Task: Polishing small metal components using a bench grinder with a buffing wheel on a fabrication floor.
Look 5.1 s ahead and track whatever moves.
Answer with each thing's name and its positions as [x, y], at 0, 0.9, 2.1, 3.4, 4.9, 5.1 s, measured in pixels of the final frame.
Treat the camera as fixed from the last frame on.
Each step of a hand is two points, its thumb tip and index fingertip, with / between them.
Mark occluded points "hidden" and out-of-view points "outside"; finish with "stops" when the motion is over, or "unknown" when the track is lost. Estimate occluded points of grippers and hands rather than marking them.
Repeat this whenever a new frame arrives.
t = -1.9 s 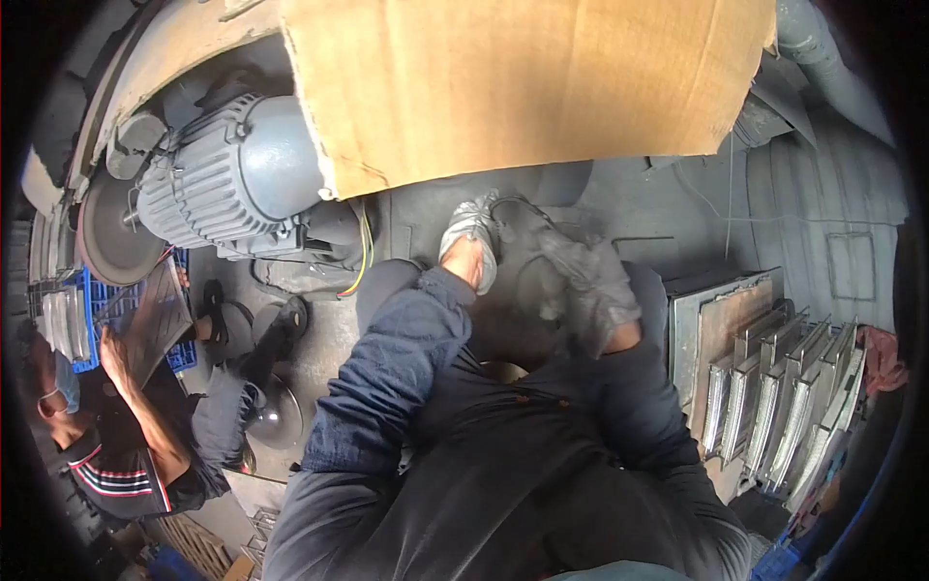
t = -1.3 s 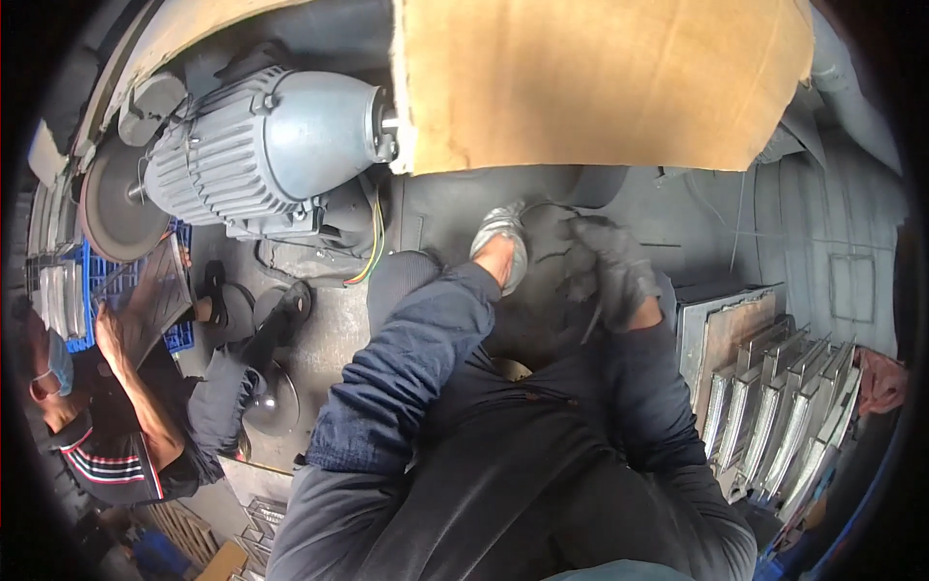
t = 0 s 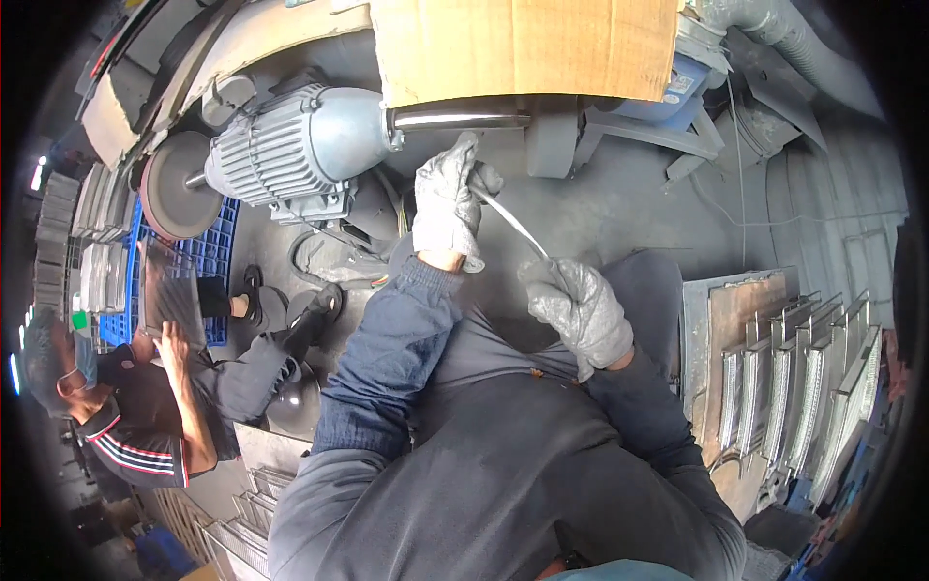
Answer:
curved metal handle strip: [520, 227] [555, 214] [548, 235] [519, 242] [566, 207] [587, 206]
left hand: [471, 140]/[487, 168] [511, 177]/[512, 186] [491, 197]/[489, 179] [455, 162]/[478, 197] [510, 194]/[521, 196] [527, 206]/[538, 212]
right hand: [535, 294]/[527, 279] [549, 230]/[532, 232] [552, 285]/[538, 281] [536, 316]/[525, 296] [541, 213]/[537, 212] [562, 207]/[545, 203]

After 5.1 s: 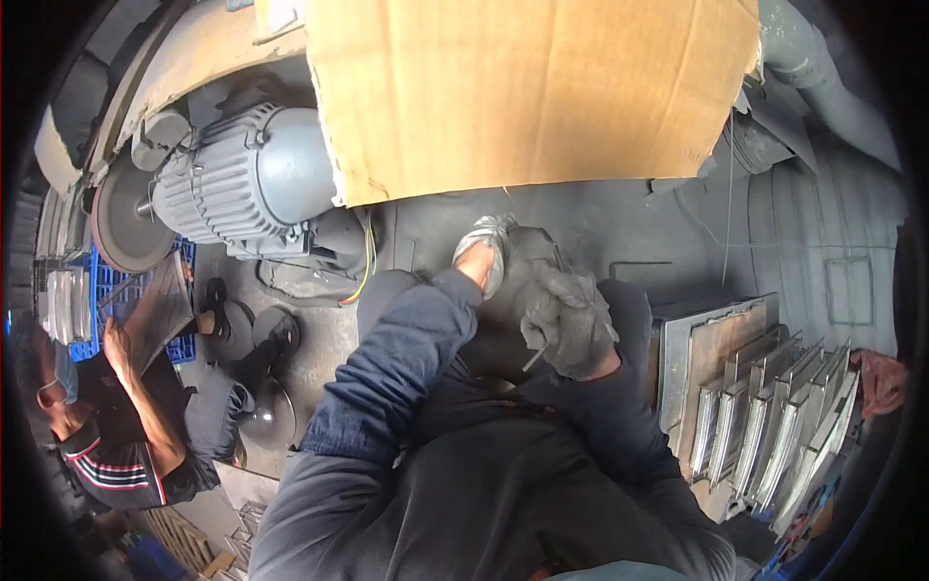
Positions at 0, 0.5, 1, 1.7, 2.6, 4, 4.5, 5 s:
curved metal handle strip: [550, 240] [562, 348] [557, 410] [538, 395] [497, 230] [722, 476] [699, 479] [699, 479]
curved metal handle strip: hidden hidden hidden hidden hidden [689, 509] [728, 510] [741, 537]
left hand: [477, 230]/[490, 235] [486, 264]/[475, 235] [476, 292]/[471, 295] [451, 284]/[452, 275] [429, 219]/[444, 237] [442, 238]/[456, 257] [520, 302]/[520, 308] [651, 458]/[663, 443]
right hand: [527, 267]/[505, 259] [569, 378]/[554, 361] [553, 414]/[546, 392] [545, 422]/[536, 396] [530, 254]/[515, 259] [688, 462]/[688, 464] [714, 522]/[708, 522] [729, 553]/[729, 547]

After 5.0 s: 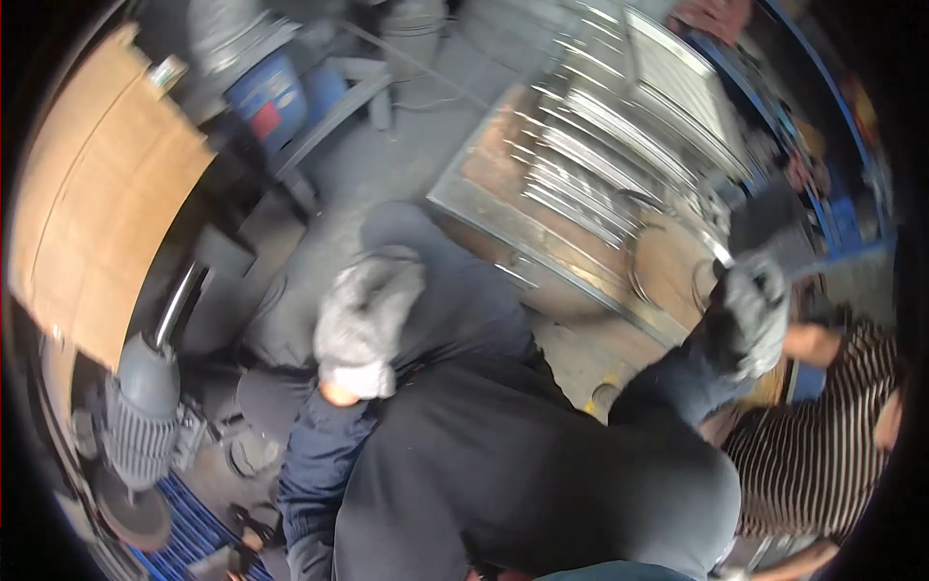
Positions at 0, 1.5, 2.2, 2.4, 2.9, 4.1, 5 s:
curved metal handle strip: [718, 251] [279, 323] [257, 332] [254, 338] [259, 317] [298, 291] [295, 264]
left hand: [418, 291]/[415, 270] [217, 320]/[220, 312] [166, 360]/[196, 338] [158, 372]/[189, 343] [171, 352]/[189, 327] [236, 290]/[239, 289] [290, 260]/[311, 242]
right hand: [731, 280]/[729, 275] [314, 312]/[286, 296] [320, 305]/[294, 297] [323, 302]/[296, 297] [328, 291]/[303, 288] [296, 304]/[295, 286] [274, 280]/[286, 267]

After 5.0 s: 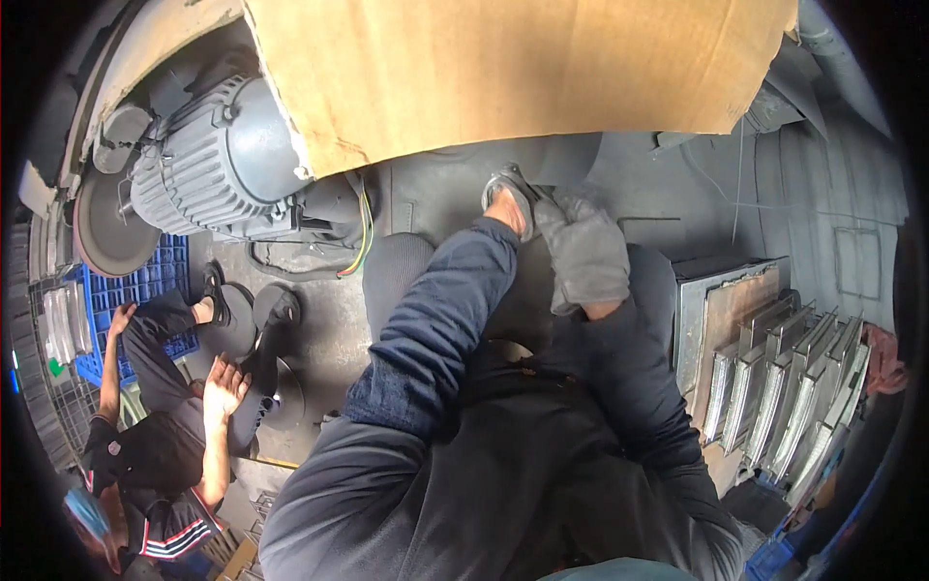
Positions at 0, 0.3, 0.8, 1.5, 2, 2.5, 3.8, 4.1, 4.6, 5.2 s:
curved metal handle strip: [534, 192] [536, 192] [528, 192] [558, 193] [532, 192] [547, 199] [574, 268] [565, 294] [564, 288] [527, 289]
left hand: [516, 168]/[546, 175] [519, 176]/[543, 178] [529, 165]/[546, 162] [503, 192]/[527, 184] [510, 190]/[528, 187] [534, 200]/[559, 204] [493, 237]/[503, 196] [514, 232]/[497, 242] [484, 245]/[496, 213] [386, 278]/[459, 238]
right hand: [546, 221]/[560, 216] [560, 233]/[575, 225] [558, 231]/[555, 209] [576, 218]/[581, 213] [540, 216]/[549, 205] [548, 221]/[567, 216] [606, 311]/[619, 280] [604, 331]/[615, 298] [608, 327]/[606, 305] [606, 312]/[599, 291]

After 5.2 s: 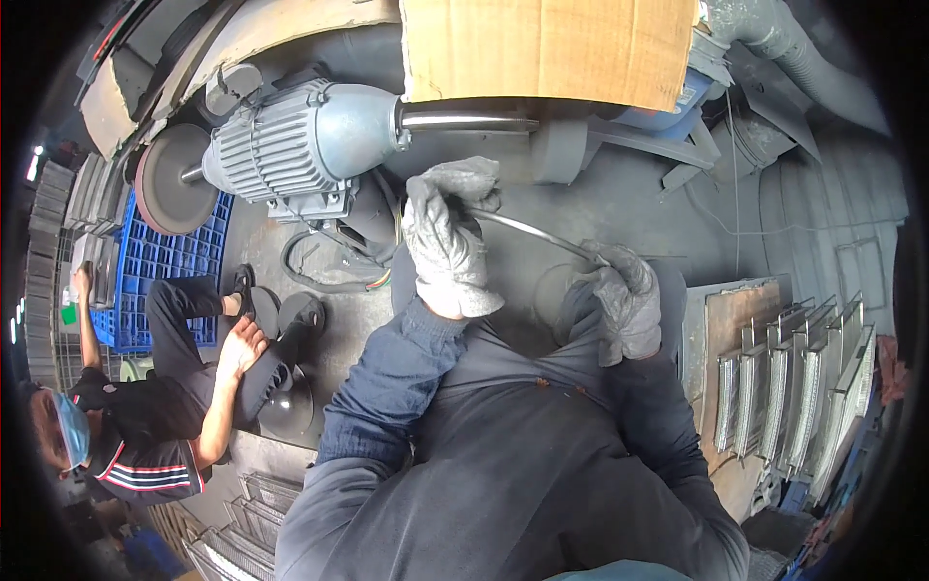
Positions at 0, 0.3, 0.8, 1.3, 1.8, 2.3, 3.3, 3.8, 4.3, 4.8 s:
curved metal handle strip: [531, 229] [516, 232] [527, 221] [540, 212] [563, 215] [577, 207] [574, 225] [576, 214] [581, 219] [604, 227]
left hand: [430, 187]/[481, 182] [385, 205]/[460, 183] [413, 178]/[465, 170] [440, 171]/[469, 164] [514, 196]/[509, 196] [522, 191]/[521, 189] [520, 192]/[513, 199] [523, 192]/[521, 197] [525, 202]/[534, 205] [531, 222]/[538, 211]
right hand: [602, 270]/[593, 250] [593, 272]/[582, 252] [586, 272]/[574, 253] [585, 260]/[574, 248] [580, 234]/[567, 243] [589, 210]/[569, 220] [566, 260]/[560, 254] [555, 252]/[552, 242] [560, 252]/[557, 245] [580, 251]/[579, 240]

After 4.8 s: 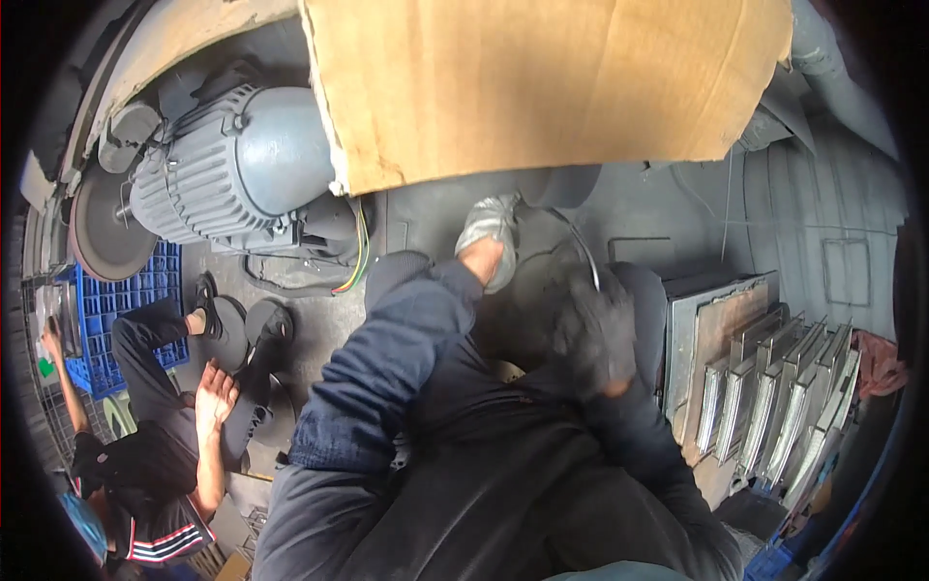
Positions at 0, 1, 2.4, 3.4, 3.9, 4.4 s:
curved metal handle strip: [575, 231] [533, 215] [500, 301] [497, 280] [517, 219] [478, 310]
left hand: [483, 216]/[489, 199] [469, 199]/[479, 196] [404, 261]/[402, 228] [427, 194]/[431, 212] [447, 184]/[444, 184] [351, 189]/[382, 194]
right hand: [556, 293]/[553, 272] [526, 271]/[513, 260] [525, 370]/[519, 348] [505, 364]/[497, 345] [541, 251]/[513, 251] [532, 356]/[527, 328]

